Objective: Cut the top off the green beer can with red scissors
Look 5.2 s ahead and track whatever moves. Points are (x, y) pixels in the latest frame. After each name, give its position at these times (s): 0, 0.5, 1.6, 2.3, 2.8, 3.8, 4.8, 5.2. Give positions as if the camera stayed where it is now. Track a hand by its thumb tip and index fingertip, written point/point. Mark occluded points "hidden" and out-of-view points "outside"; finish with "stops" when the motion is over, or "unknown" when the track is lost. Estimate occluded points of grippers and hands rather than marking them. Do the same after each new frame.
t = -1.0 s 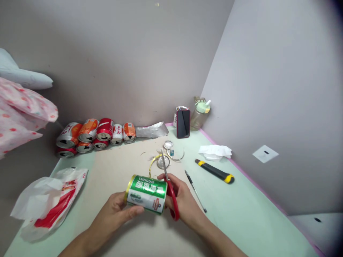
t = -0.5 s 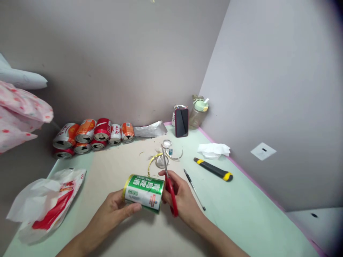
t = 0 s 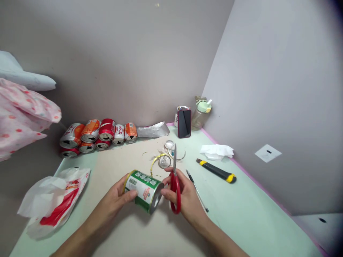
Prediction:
green beer can: (145, 191) (148, 187) (149, 189) (151, 188) (153, 193) (147, 187) (146, 196) (129, 171)
red-handled scissors: (175, 183) (175, 185) (176, 182) (173, 183) (174, 184) (169, 192) (168, 186) (164, 197)
left hand: (138, 189)/(143, 176) (137, 182)/(143, 175) (140, 183)/(148, 182) (143, 194)/(151, 181) (143, 199)/(153, 190) (137, 181)/(143, 172) (143, 201)/(146, 171) (124, 173)/(131, 161)
right hand: (160, 192)/(165, 172) (161, 190)/(163, 177) (162, 184)/(166, 173) (162, 185)/(164, 176) (161, 186)/(164, 175) (163, 194)/(161, 179) (156, 189)/(160, 177) (163, 203)/(153, 190)

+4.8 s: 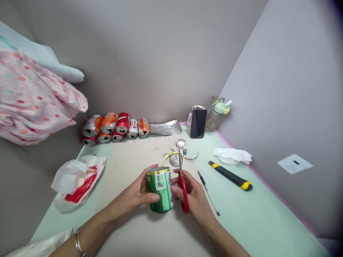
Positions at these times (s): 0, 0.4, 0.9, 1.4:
green beer can: (160, 189) (144, 164) (135, 161) (136, 168)
red-handled scissors: (182, 183) (180, 192) (169, 207) (166, 212)
left hand: (158, 194)/(160, 166) (141, 165)/(146, 154) (134, 159)/(139, 153) (139, 167)/(144, 159)
right hand: (171, 184)/(173, 173) (181, 199)/(167, 185) (178, 216)/(157, 211) (172, 225)/(154, 216)

